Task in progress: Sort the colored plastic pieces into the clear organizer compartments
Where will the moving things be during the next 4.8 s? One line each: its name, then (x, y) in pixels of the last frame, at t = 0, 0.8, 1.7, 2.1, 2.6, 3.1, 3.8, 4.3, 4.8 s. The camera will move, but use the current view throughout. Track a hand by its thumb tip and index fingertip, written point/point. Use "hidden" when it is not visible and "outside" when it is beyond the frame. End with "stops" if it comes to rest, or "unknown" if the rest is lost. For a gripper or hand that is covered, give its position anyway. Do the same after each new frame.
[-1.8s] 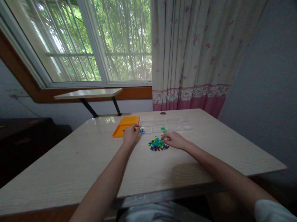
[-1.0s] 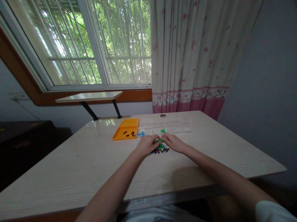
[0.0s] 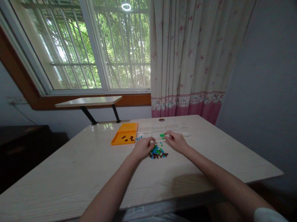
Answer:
white plastic piece: hidden hidden hidden hidden (159, 146) (158, 146) (158, 144) (170, 132) (169, 132)
right hand: (165, 137)/(164, 135) (167, 135)/(166, 133) (163, 142)/(160, 141) (163, 146)/(161, 145) (160, 146)/(161, 146) (159, 147)/(160, 146) (160, 146)/(159, 144) (170, 134)/(169, 131) (169, 134)/(168, 132)

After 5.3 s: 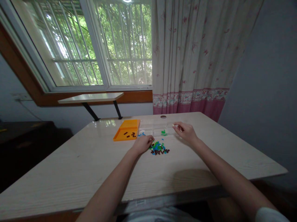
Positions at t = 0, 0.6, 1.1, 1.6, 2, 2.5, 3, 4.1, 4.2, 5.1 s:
pale green plastic piece: hidden hidden (161, 139) (160, 139) (161, 139) (161, 138) (169, 129) (169, 129) (168, 129) hidden
left hand: (152, 141)/(153, 141) (152, 140)/(153, 141) (157, 139)/(157, 139) (160, 140)/(160, 140) (160, 141)/(160, 139) (159, 140)/(160, 140) (152, 142)/(156, 140) stops
right hand: (174, 127)/(173, 126) (179, 127)/(178, 125) (163, 141)/(161, 139) (161, 142)/(161, 140) (162, 141)/(161, 139) (162, 141)/(161, 139) (169, 131)/(167, 129) (169, 132)/(167, 129) (168, 131)/(167, 129) (165, 142)/(162, 140)

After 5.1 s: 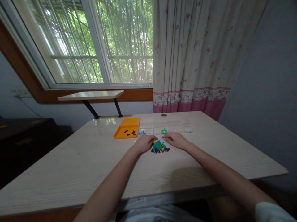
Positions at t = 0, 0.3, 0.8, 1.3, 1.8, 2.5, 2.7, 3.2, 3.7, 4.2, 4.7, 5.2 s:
small light blue plastic piece: (163, 138) (163, 139) (163, 138) (161, 137) (159, 134) (153, 126) (152, 126) (145, 130) hidden hidden hidden hidden
brown plastic piece: hidden hidden hidden hidden hidden hidden hidden (168, 143) (165, 141) (164, 140) stops
left hand: (154, 140)/(157, 140) (154, 140)/(157, 140) (154, 139)/(158, 138) (160, 140)/(160, 138) (158, 135)/(157, 135) (152, 129)/(151, 127) (151, 128)/(150, 127) (144, 130)/(143, 130) (163, 142)/(163, 141) (162, 141)/(162, 141) (161, 141)/(162, 140) (162, 139)/(162, 138)
right hand: (166, 139)/(163, 138) (164, 141)/(163, 141) (164, 139)/(164, 140) (162, 137)/(162, 138) (164, 136)/(164, 137) (170, 152)/(169, 150) (170, 151)/(169, 150) (171, 147)/(171, 147) (166, 142)/(166, 142) (164, 140)/(164, 141) (163, 140)/(163, 142) (163, 138)/(163, 140)

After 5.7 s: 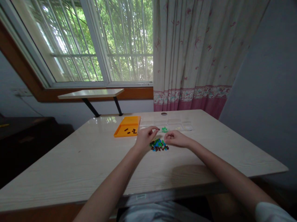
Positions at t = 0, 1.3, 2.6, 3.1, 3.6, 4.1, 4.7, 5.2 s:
brown plastic piece: (159, 129) (144, 126) hidden hidden hidden hidden hidden hidden
reddish brown plastic piece: hidden (166, 144) (163, 136) (160, 129) (160, 127) (158, 127) (136, 124) hidden
left hand: (158, 131)/(158, 130) (144, 127)/(143, 127) (162, 138)/(162, 137) (159, 131)/(160, 130) (160, 130)/(160, 129) (156, 130)/(156, 129) (136, 127)/(136, 124) (161, 139)/(163, 139)

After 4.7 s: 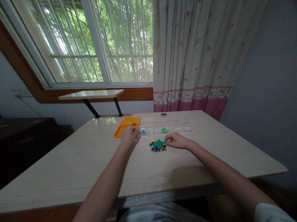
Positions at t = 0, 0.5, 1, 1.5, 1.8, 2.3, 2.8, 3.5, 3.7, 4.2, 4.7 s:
tiny blue plastic piece: hidden (165, 140) (164, 137) (162, 135) (159, 130) (158, 127) (142, 127) hidden hidden hidden hidden
blue plastic brick: hidden hidden hidden hidden hidden (157, 146) (161, 137) (162, 133) (162, 135) (161, 134) (158, 127)
left hand: (136, 128)/(136, 125) (161, 140)/(163, 140) (162, 139)/(163, 138) (160, 136)/(161, 135) (158, 132)/(158, 131) (157, 130)/(156, 129) (142, 127)/(141, 128) (156, 136)/(156, 135) (161, 137)/(160, 135) (161, 137)/(160, 135) (157, 130)/(156, 128)
right hand: (167, 145)/(166, 144) (167, 142)/(167, 143) (164, 138)/(164, 139) (164, 136)/(164, 138) (160, 145)/(158, 142) (159, 146)/(158, 145) (162, 138)/(161, 138) (163, 133)/(162, 133) (162, 134)/(162, 134) (163, 133)/(162, 134) (165, 140)/(162, 140)

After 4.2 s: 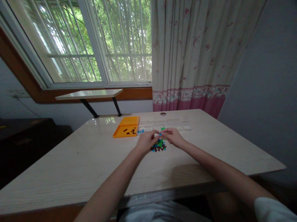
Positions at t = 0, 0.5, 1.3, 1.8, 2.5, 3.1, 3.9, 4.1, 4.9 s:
blue plastic brick: (160, 134) (156, 127) (156, 126) (147, 123) hidden hidden hidden hidden hidden
small green plastic piece: hidden hidden hidden hidden (163, 138) (161, 137) (161, 136) (161, 136) (167, 126)
left hand: (159, 136)/(159, 134) (155, 129)/(155, 127) (155, 129)/(155, 127) (148, 125)/(146, 124) (151, 132)/(151, 132) (160, 139)/(160, 138) (159, 137)/(159, 136) (159, 138)/(160, 136) (151, 139)/(155, 140)
right hand: (161, 133)/(161, 134) (164, 140)/(161, 139) (165, 140)/(163, 140) (165, 141)/(163, 140) (163, 138)/(163, 140) (161, 136)/(161, 140) (162, 137)/(162, 136) (162, 137)/(162, 136) (169, 128)/(167, 128)

